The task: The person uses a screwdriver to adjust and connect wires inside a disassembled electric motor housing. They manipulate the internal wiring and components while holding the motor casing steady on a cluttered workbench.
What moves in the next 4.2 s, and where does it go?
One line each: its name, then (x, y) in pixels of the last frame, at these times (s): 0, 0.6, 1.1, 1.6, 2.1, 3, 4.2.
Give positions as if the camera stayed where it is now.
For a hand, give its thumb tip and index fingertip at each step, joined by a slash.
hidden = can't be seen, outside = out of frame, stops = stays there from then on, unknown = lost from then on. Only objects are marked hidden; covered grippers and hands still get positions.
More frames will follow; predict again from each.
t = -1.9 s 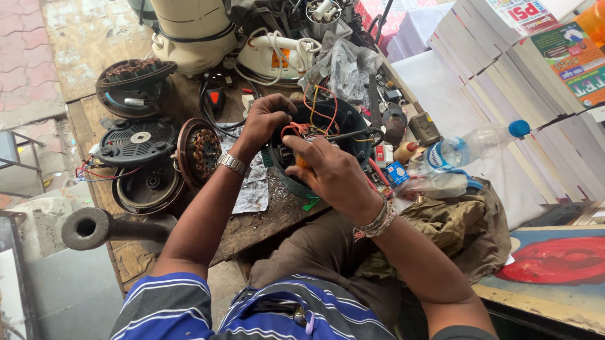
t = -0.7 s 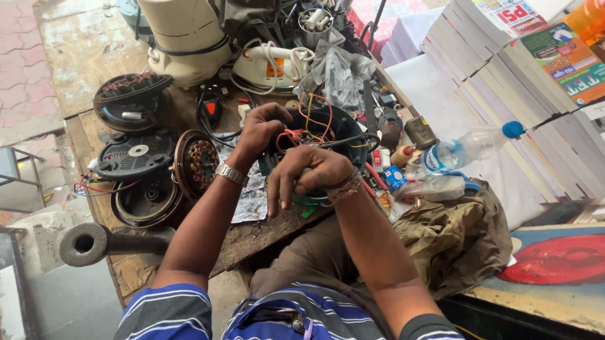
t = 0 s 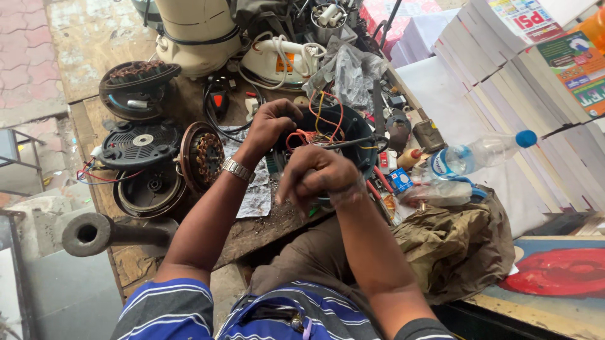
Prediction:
right hand: (291, 177)/(273, 183) (298, 187)/(279, 200) (303, 180)/(291, 192) (295, 155)/(281, 161) (321, 168)/(306, 161) (302, 167)/(293, 179) (297, 151)/(285, 149)

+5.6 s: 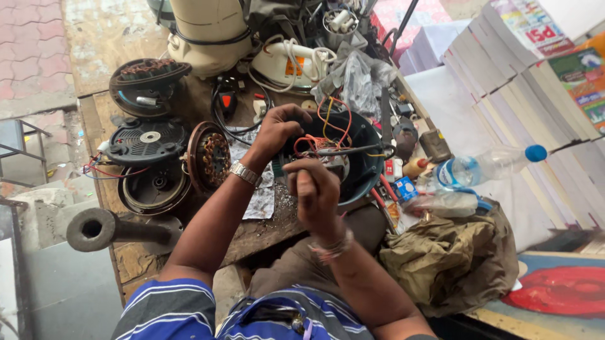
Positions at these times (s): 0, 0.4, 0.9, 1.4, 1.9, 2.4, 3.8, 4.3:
orange-handled screwdriver: hidden hidden hidden hidden (331, 171) (408, 138) (316, 120) (314, 120)
right hand: (299, 169)/(284, 170) (298, 162)/(284, 166) (310, 177)/(299, 191) (328, 159)/(319, 160) (320, 184)/(329, 141) (408, 148)/(464, 123) (313, 129)/(310, 91) (309, 131)/(307, 90)

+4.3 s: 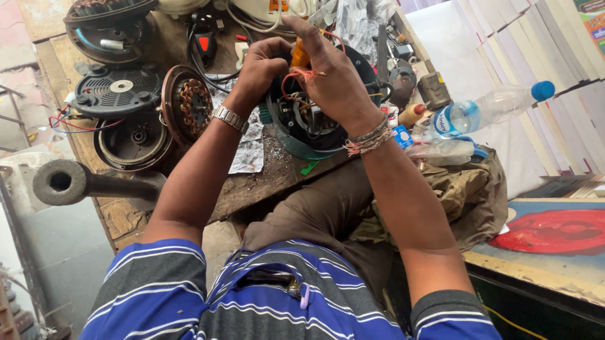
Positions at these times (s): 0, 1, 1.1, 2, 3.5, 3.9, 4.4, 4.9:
orange-handled screwdriver: (300, 59) (299, 57) (299, 56) (286, 66) (297, 53) (305, 49) (320, 64) (339, 54)
right hand: (294, 73)/(289, 17) (289, 68)/(286, 14) (288, 69)/(286, 16) (281, 79)/(263, 42) (290, 58)/(293, 15) (293, 67)/(292, 18) (312, 76)/(319, 32) (479, 98)/(559, 18)

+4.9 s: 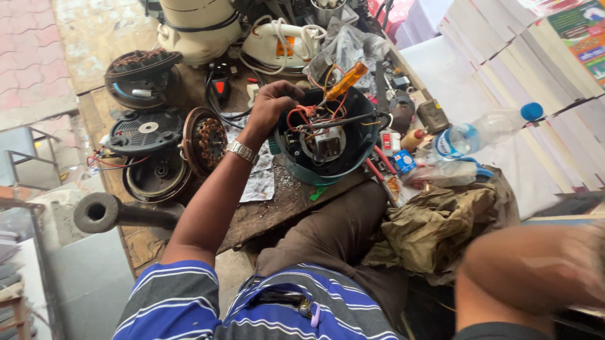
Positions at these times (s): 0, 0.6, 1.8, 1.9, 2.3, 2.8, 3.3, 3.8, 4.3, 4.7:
orange-handled screwdriver: (337, 90) (337, 90) (337, 90) (344, 87) (318, 88) (321, 83) (315, 89) (311, 91) stops
right hand: (438, 123)/(487, 61) (453, 166)/(516, 102) (352, 84)/(374, 48) (347, 85)/(363, 52) (311, 100)/(316, 63) (312, 93)/(321, 53) (311, 99)/(309, 58) (306, 106)/(304, 62) (304, 107)/(304, 65) (304, 106)/(308, 68)

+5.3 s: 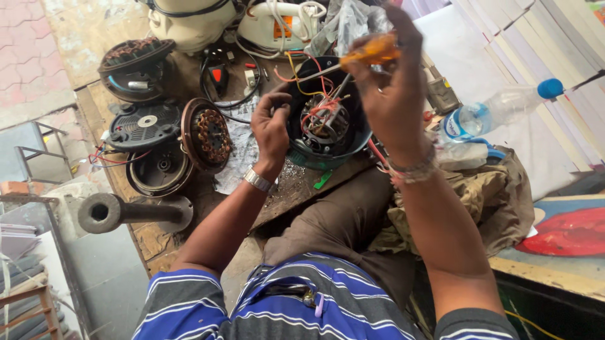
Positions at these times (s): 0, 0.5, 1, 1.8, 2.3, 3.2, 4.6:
orange-handled screwdriver: (352, 61) (427, 73) (436, 82) (435, 92) (412, 92) (392, 92) (383, 86)
left hand: (287, 104)/(291, 95) (288, 151)/(293, 105) (360, 164)/(346, 140) (361, 154)/(361, 147) (293, 149)/(288, 129) (334, 164)/(319, 158) (333, 164)/(318, 158)
right hand: (350, 62)/(388, 21) (424, 86)/(509, 45) (430, 99)/(521, 53) (429, 106)/(509, 59) (404, 95)/(451, 52) (379, 99)/(402, 61) (374, 96)/(387, 56)

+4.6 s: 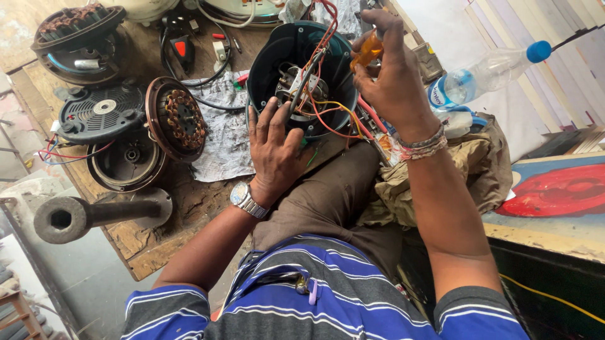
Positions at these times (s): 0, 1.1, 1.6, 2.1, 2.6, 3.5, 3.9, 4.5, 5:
orange-handled screwdriver: (365, 55) (363, 52) (353, 50) (354, 65) hidden hidden hidden (371, 86) (351, 94)
left hand: (314, 144)/(298, 139) (315, 144)/(297, 141) (316, 144)/(297, 140) (307, 142)/(291, 137) (289, 134)/(278, 122) (289, 133)/(276, 120) (289, 140)/(283, 114) (265, 111)/(242, 64) (246, 76)/(264, 24)
right hand: (355, 67)/(368, 18) (351, 65)/(366, 19) (344, 58)/(335, 27) (349, 44)/(346, 45) (344, 34)/(325, 33) (337, 33)/(325, 34) (340, 49)/(348, 33) (353, 90)/(380, 42) (344, 107)/(401, 49)

